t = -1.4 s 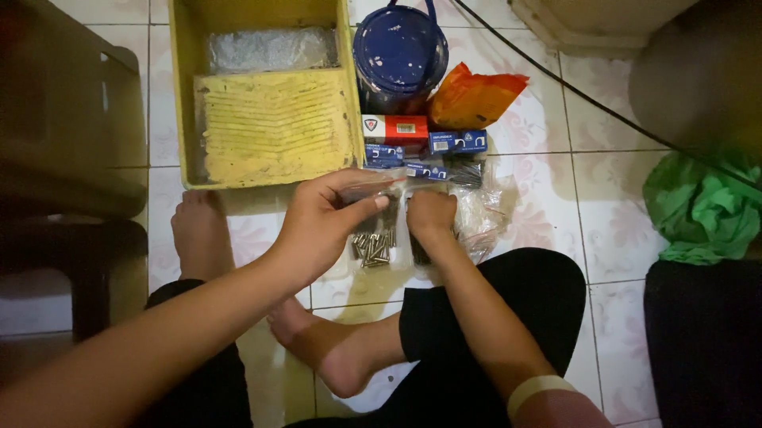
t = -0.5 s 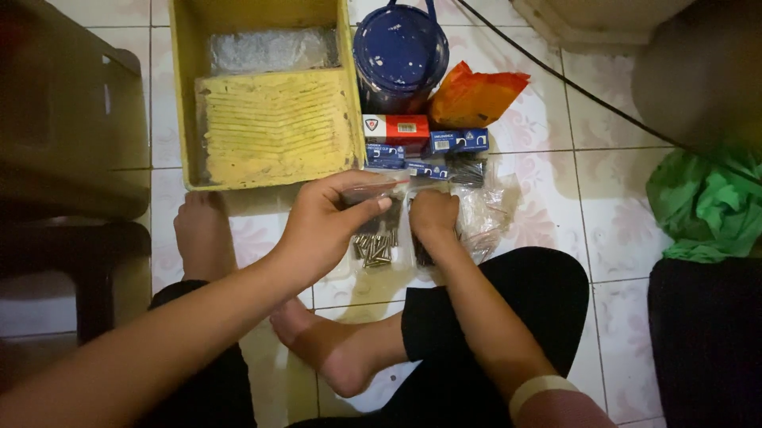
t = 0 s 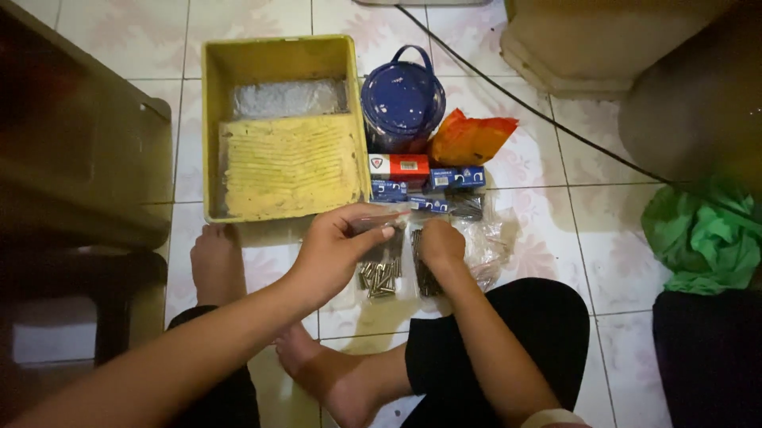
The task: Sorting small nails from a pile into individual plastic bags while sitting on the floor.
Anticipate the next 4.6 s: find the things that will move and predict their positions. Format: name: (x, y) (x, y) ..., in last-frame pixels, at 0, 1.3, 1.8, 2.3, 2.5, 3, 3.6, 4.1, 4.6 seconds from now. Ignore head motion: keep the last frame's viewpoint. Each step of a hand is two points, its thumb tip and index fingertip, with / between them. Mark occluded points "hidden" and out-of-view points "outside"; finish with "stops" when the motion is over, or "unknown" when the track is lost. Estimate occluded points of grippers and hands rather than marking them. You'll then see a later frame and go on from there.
small clear zip bag of nails: (383, 233) (387, 238) (392, 249) (397, 268) stops
pinch of dark nails: hidden (426, 213) (441, 223) (425, 241) (424, 245) (410, 245) hidden hidden hidden
left hand: (395, 238)/(398, 215) (397, 242)/(399, 223) (401, 254)/(405, 231) (408, 275)/(416, 257) (406, 276)/(412, 260) (401, 261)/(410, 255) (400, 261)/(409, 256) (393, 278)/(410, 250) (386, 278)/(408, 252)
right hand: (430, 238)/(430, 240) (422, 221)/(426, 211) (441, 227)/(464, 216) (428, 236)/(449, 228) (432, 236)/(451, 223) (405, 244)/(421, 234) (411, 242)/(415, 237) (418, 241)/(426, 237) (422, 246)/(431, 243)

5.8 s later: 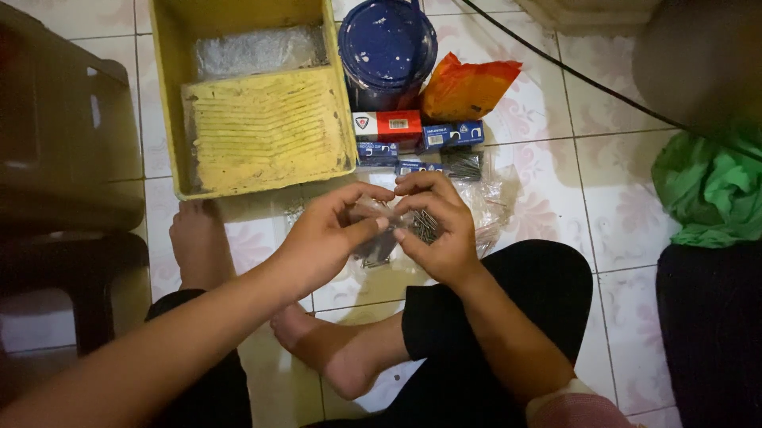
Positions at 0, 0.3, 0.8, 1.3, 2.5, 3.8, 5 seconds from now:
small clear zip bag of nails: (375, 231) (376, 229) (372, 210) (374, 215) (398, 247) outside outside
left hand: (383, 230)/(396, 200) (390, 261)/(397, 206) (373, 240)/(383, 189) (384, 240)/(386, 195) (398, 259)/(403, 243) outside outside
right hand: (391, 229)/(396, 215) (397, 219)/(402, 220) (384, 231)/(391, 198) (384, 220)/(391, 207) (418, 247)/(418, 242) outside outside

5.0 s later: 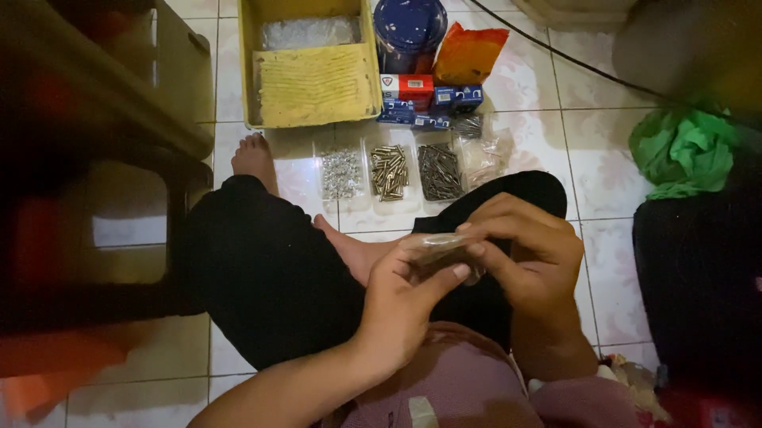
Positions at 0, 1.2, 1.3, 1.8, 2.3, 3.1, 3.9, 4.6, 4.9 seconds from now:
small clear zip bag of nails: (448, 253) (431, 259) (427, 258) (426, 255) (426, 254) (428, 259) (457, 238) (417, 154) (413, 156)
left hand: (459, 275)/(459, 247) (436, 277)/(438, 254) (433, 275)/(437, 257) (431, 275)/(441, 249) (435, 276)/(438, 248) (429, 281)/(437, 261) (459, 271)/(474, 255) (413, 187)/(428, 183) (407, 178)/(421, 174)
right hand: (465, 250)/(466, 241) (460, 257)/(463, 244) (457, 262)/(461, 243) (451, 263)/(452, 249) (449, 260)/(448, 230) (452, 259)/(451, 221) (476, 245)/(486, 239) (437, 165)/(448, 154) (430, 163)/(453, 149)

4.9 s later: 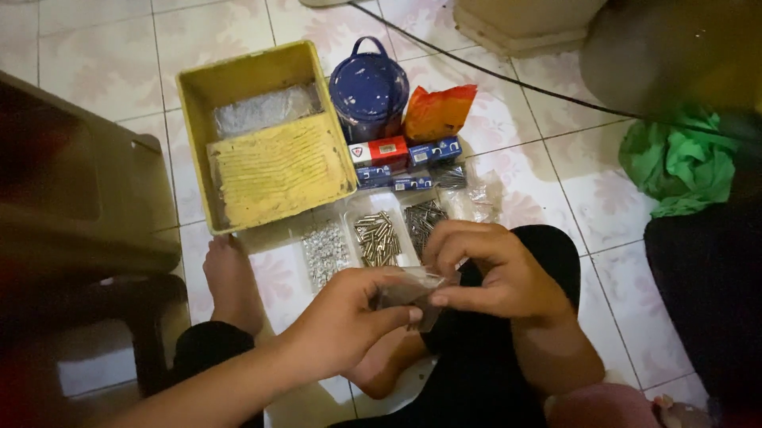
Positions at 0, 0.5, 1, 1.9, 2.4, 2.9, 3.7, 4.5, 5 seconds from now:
small clear zip bag of nails: (412, 294) (385, 263) (370, 247) (355, 240) (353, 241) (354, 242) (355, 248) (374, 278) (371, 279)
pinch of dark nails: hidden hidden hidden hidden hidden hidden (412, 207) (420, 227) (392, 253)
left hand: (409, 318)/(423, 307) (386, 287)/(399, 272) (369, 268)/(379, 242) (353, 263)/(365, 237) (351, 262)/(363, 239) (351, 262)/(363, 239) (351, 266)/(363, 245) (370, 295)/(384, 279) (371, 295)/(382, 277)
right hand: (433, 305)/(457, 287) (412, 271)/(412, 252) (418, 213)/(415, 200) (421, 216)/(424, 215) (421, 218)/(425, 216) (423, 220)/(427, 219) (408, 213)/(411, 202) (420, 239)/(445, 209) (395, 252)/(414, 234)

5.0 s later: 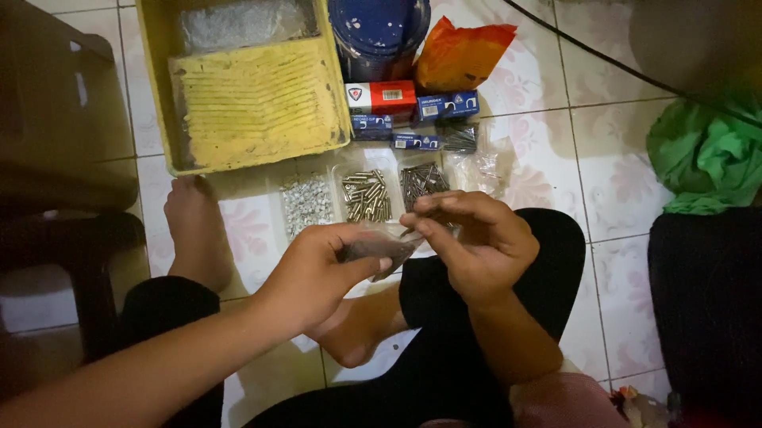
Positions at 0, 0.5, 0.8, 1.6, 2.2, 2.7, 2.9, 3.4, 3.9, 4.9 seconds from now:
small clear zip bag of nails: (381, 250) (378, 251) (379, 250) (370, 246) (372, 235) (378, 231) (373, 233) (366, 233) (365, 235) (379, 230)
left hand: (380, 269)/(394, 248) (378, 275)/(391, 248) (381, 277)/(395, 248) (371, 268)/(389, 245) (377, 258)/(391, 236) (371, 254)/(388, 231) (379, 259)/(389, 235) (376, 263)/(384, 240) (376, 256)/(382, 236) (382, 253)/(384, 235)
right hand: (415, 224)/(444, 206) (407, 226)/(426, 213) (401, 224)/(421, 213) (384, 256)/(384, 237) (392, 233)/(400, 229) (395, 240)/(403, 204) (387, 244)/(394, 228) (390, 235)/(394, 231) (386, 234)/(389, 235) (394, 232)/(404, 226)

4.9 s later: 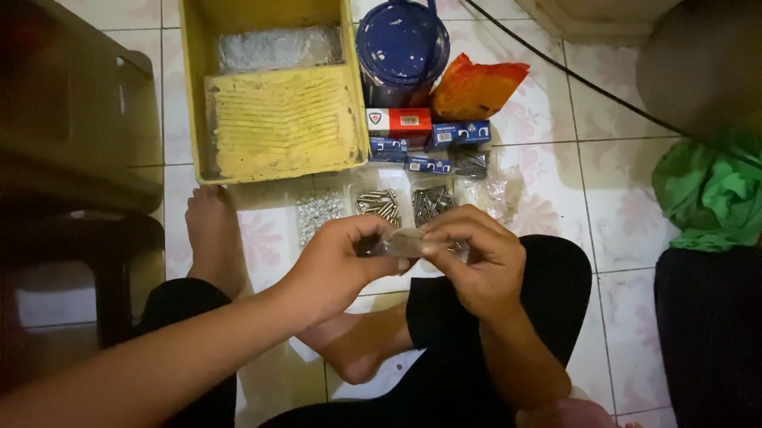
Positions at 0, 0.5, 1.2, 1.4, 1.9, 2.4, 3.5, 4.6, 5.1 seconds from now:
small clear zip bag of nails: (400, 245) (396, 243) (390, 244) (389, 243) (394, 239) (396, 240) (395, 245) (388, 237) (385, 239)
right hand: (415, 248)/(425, 242) (419, 242)/(427, 238) (410, 252)/(416, 231) (411, 250)/(415, 233) (416, 208)/(418, 188) (431, 219)/(434, 224) (439, 212)/(441, 219) (434, 215)/(430, 213) (433, 217)/(429, 211)

